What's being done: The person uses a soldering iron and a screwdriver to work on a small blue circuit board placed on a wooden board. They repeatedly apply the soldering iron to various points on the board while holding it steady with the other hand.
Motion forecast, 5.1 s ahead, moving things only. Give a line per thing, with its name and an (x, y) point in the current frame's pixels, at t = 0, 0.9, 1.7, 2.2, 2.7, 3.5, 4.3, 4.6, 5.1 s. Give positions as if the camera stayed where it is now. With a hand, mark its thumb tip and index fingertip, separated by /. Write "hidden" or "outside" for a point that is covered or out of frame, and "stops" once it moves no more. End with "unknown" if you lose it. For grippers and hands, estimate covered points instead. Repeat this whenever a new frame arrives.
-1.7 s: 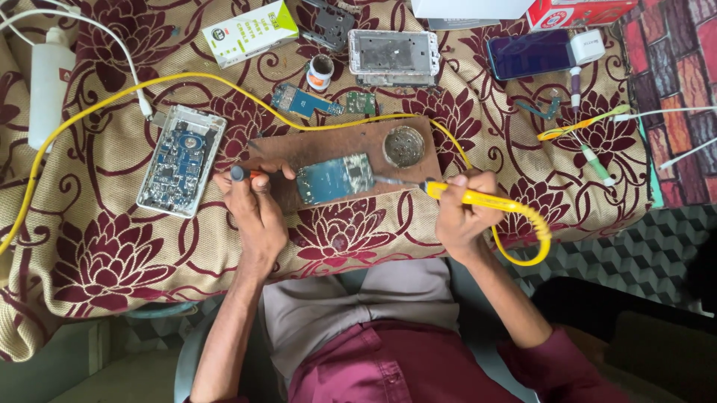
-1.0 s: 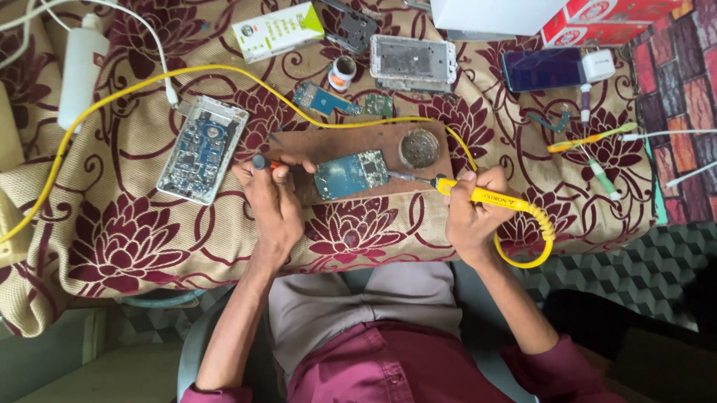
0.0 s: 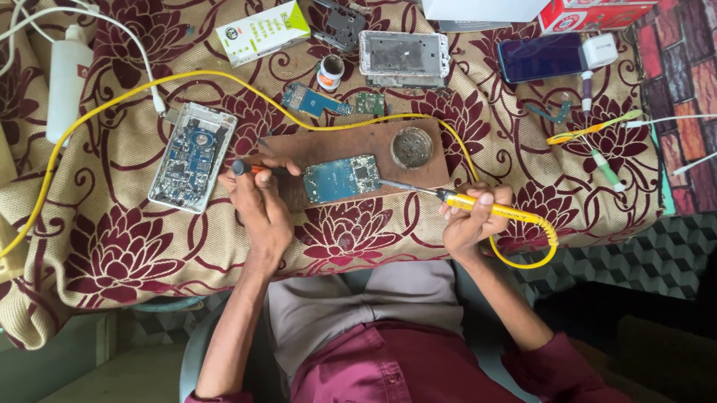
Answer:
yellow soldering iron: (463, 201) (464, 198) (464, 198) (457, 169) (452, 167) (440, 133) (465, 139) (479, 164) (460, 192)
orange and black screwdriver: (249, 169) (251, 171) (254, 170) (253, 170) (255, 170) (258, 168) (260, 169) (265, 175) (251, 175)
left hand: (262, 170)/(273, 163) (264, 171)/(276, 166) (266, 174)/(277, 164) (266, 171)/(277, 165) (266, 172)/(279, 167) (269, 176)/(278, 166) (269, 184)/(281, 164) (269, 173)/(281, 174) (259, 172)/(272, 166)
right hand: (486, 196)/(474, 196) (486, 189)/(474, 192) (480, 189)/(472, 194) (454, 154)/(465, 182) (445, 149)/(459, 173) (425, 126)/(440, 141) (473, 115)/(470, 124) (508, 146)/(492, 154) (480, 181)/(471, 189)

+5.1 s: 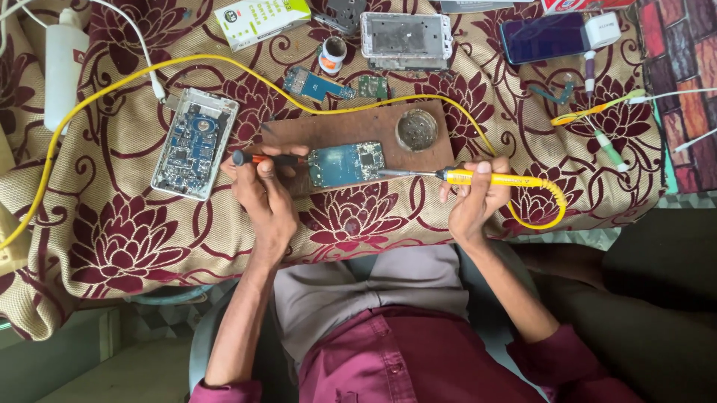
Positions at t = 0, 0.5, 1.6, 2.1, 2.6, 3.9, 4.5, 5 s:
orange and black screwdriver: (253, 159) (262, 158) (265, 153) stops
left hand: (262, 156)/(274, 151) (272, 157)/(282, 156) (274, 153)/(286, 148) (277, 155)/(286, 155) stops
right hand: (483, 165)/(473, 173) (495, 170)/(480, 169) (500, 179)/(480, 178) stops

